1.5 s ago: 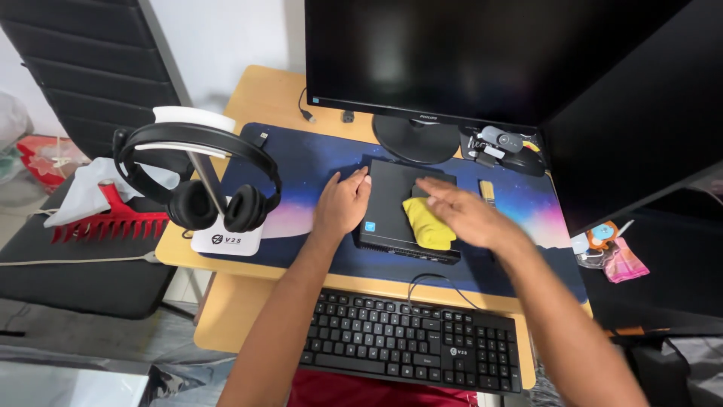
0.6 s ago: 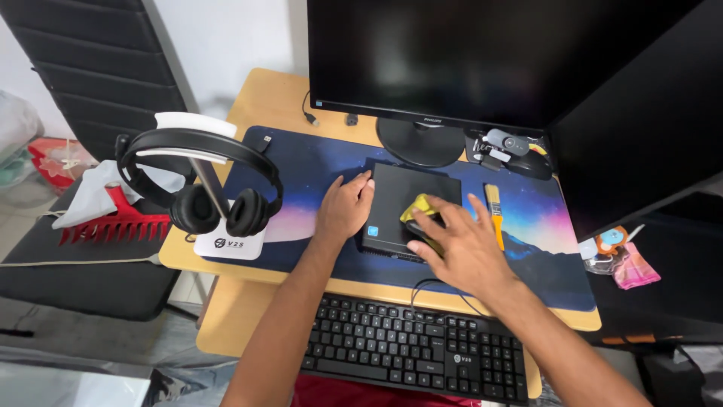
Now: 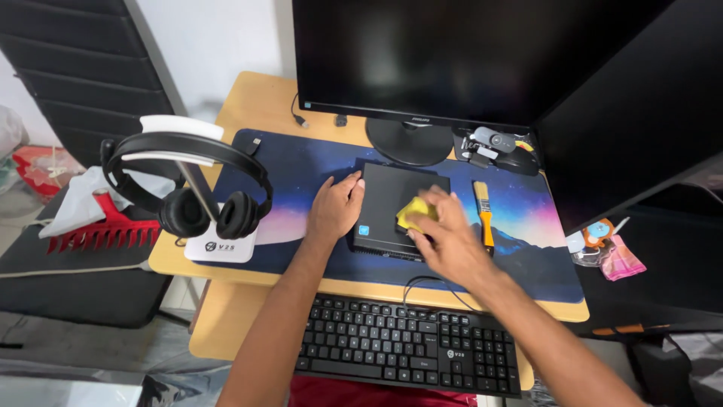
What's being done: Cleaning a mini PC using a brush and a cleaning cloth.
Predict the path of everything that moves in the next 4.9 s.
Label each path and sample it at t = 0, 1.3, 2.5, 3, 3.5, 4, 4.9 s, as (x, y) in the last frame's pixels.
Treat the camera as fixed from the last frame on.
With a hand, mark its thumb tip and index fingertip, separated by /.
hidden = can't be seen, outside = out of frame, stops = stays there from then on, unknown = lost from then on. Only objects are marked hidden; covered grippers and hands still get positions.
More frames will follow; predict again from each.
yellow cleaning cloth: (416, 214) (396, 179) (414, 193) (401, 219) (387, 187) (420, 206) (434, 193)
right hand: (413, 235)/(411, 214) (395, 185)/(399, 163) (413, 205)/(421, 186) (418, 236)/(401, 213) (398, 197)/(384, 174) (436, 221)/(423, 199) (448, 204)/(438, 181)

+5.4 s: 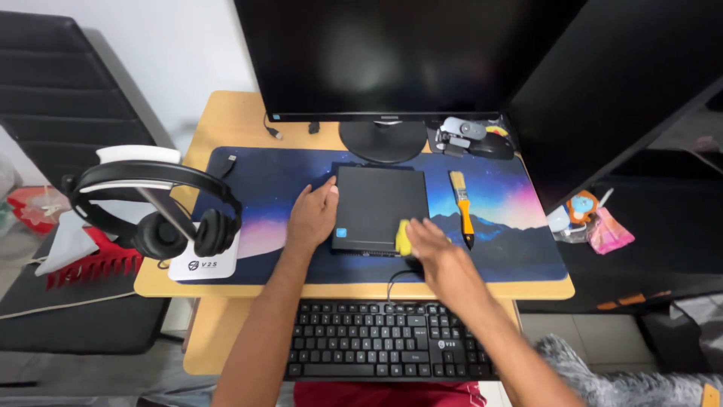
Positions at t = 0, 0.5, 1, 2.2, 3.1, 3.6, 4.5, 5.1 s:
yellow cleaning cloth: (404, 237) (412, 226) (406, 215) (349, 231) (393, 199) (382, 173) (416, 186) (422, 210)
right hand: (433, 255)/(408, 223) (419, 237)/(420, 216) (413, 226)/(410, 210) (353, 237)/(344, 217) (409, 210)/(396, 189) (392, 181)/(385, 163) (423, 194)/(422, 178) (434, 221)/(436, 200)

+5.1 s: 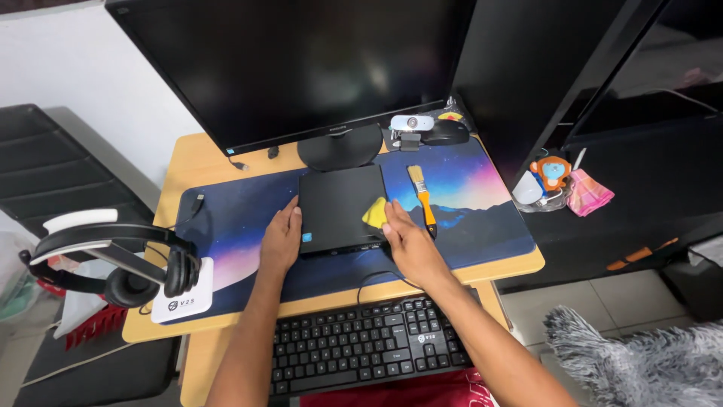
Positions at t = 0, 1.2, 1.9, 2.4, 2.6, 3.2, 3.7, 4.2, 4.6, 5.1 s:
black mini PC: (343, 208) (343, 208) (342, 207) (329, 203) (330, 202) (323, 190) (301, 188) (285, 186) (283, 184) (302, 188)
yellow cleaning cloth: (376, 214) (394, 207) (391, 204) (343, 220) (340, 196) (313, 210) (310, 176) (305, 193) (310, 160) (322, 152)
left hand: (296, 209)/(296, 196) (294, 215)/(285, 199) (353, 267)/(304, 209) (340, 242)/(325, 200) (337, 242)/(320, 197) (328, 231)/(307, 194) (318, 222)/(285, 188) (300, 217)/(276, 190) (299, 215)/(284, 205) (321, 227)/(284, 187)
right hand: (388, 222)/(389, 201) (397, 209)/(391, 198) (400, 195)/(390, 190) (370, 221)/(365, 195) (353, 205)/(347, 182) (330, 219)/(325, 193) (319, 193)/(319, 168) (306, 211)/(307, 188) (313, 168)/(310, 151) (323, 159)/(324, 140)

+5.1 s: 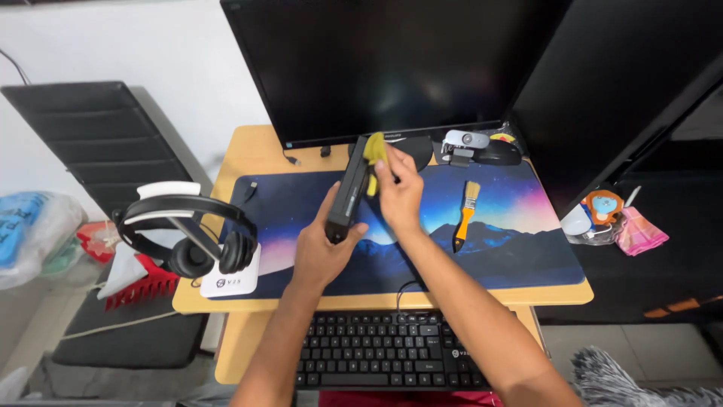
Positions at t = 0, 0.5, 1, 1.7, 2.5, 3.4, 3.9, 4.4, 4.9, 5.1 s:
black mini PC: (350, 188) (343, 183) (341, 181) (338, 191) (334, 195) (329, 192) (332, 180) (330, 191) (333, 180) (331, 191)
yellow cleaning cloth: (375, 155) (359, 226) (357, 227) (338, 142) (330, 161) (331, 142) (304, 206) (331, 137) (318, 188) (351, 150)
left hand: (367, 228)/(335, 185) (354, 212)/(334, 184) (353, 208)/(336, 184) (355, 214)/(331, 184) (351, 217)/(327, 186) (345, 215)/(320, 186) (341, 218)/(330, 209) (346, 212)/(324, 183) (346, 212)/(331, 197) (348, 213)/(325, 185)
right hand: (376, 162)/(378, 144) (356, 223)/(356, 213) (356, 227)/(353, 227) (350, 146)/(345, 144) (345, 163)/(335, 156) (340, 145)/(334, 135) (323, 215)/(306, 200) (340, 140)/(333, 131) (334, 193)/(323, 177) (358, 154)/(354, 136)

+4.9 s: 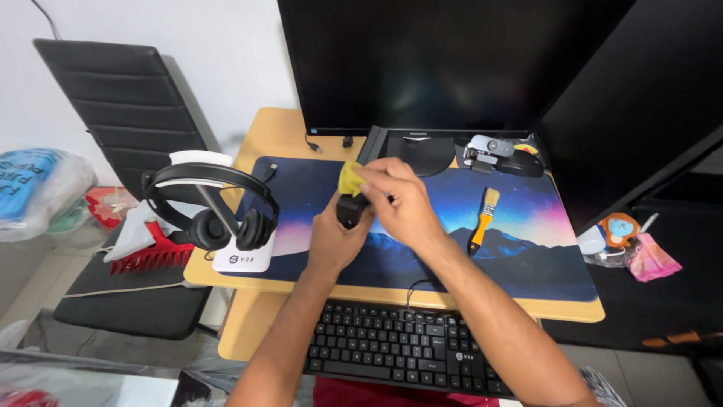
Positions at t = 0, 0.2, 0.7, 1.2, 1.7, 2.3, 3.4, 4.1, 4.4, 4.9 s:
black mini PC: (364, 172) (360, 183) (361, 177) (363, 184) (400, 224) (409, 226) (384, 202) (403, 171) (405, 179) (405, 188)
yellow cleaning cloth: (350, 179) (384, 145) (397, 211) (397, 248) (437, 274) (442, 275) (428, 186) (375, 202) (371, 201) (368, 232)
left hand: (372, 206)/(358, 189) (375, 207)/(354, 176) (372, 215)/(361, 205) (356, 215)/(347, 198) (372, 240)/(389, 227) (382, 242)/(402, 231) (396, 237)/(389, 222) (402, 225)/(393, 212) (400, 243)/(385, 223) (393, 244)/(383, 213)
right hand: (366, 186)/(357, 168) (391, 149)/(390, 130) (396, 203)/(393, 191) (398, 261)/(398, 238) (450, 283)/(452, 263) (449, 289)/(452, 268) (434, 191)/(435, 169) (385, 222)/(372, 197) (383, 217)/(372, 196) (385, 253)/(362, 235)

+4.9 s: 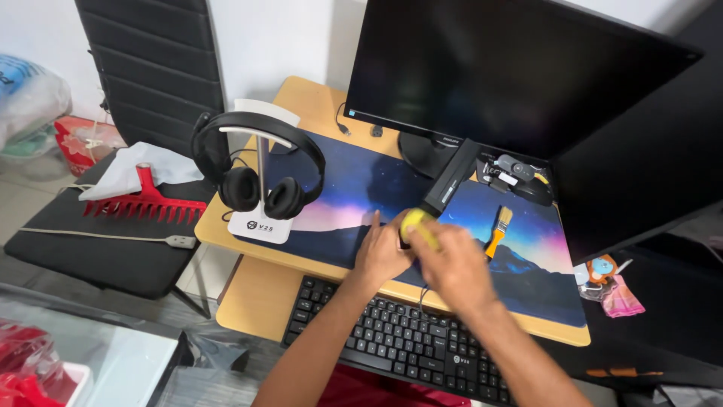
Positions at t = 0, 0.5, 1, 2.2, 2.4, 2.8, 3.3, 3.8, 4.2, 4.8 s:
black mini PC: (445, 190) (443, 186) (424, 203) (458, 220) (457, 218) (449, 205) (434, 194) (426, 213) (420, 220) (419, 225)
yellow cleaning cloth: (416, 226) (460, 200) (446, 261) (515, 251) (463, 291) (461, 305) (490, 266) (507, 260) (448, 237) (433, 198)
left hand: (422, 243)/(416, 210) (436, 234)/(413, 178) (411, 215)/(417, 199) (432, 234)/(446, 220) (429, 230)/(443, 217) (435, 227)/(443, 217) (434, 224)/(424, 198) (407, 249)/(431, 206) (418, 249)/(429, 223) (411, 271)/(424, 231)
right hand: (426, 251)/(411, 229) (465, 201)/(469, 184) (451, 274)/(449, 253) (524, 237)/(516, 219) (478, 262)/(465, 242) (472, 288)/(445, 281) (510, 261)/(494, 244) (520, 252)/(518, 231) (461, 248)/(447, 228) (439, 201)/(435, 185)

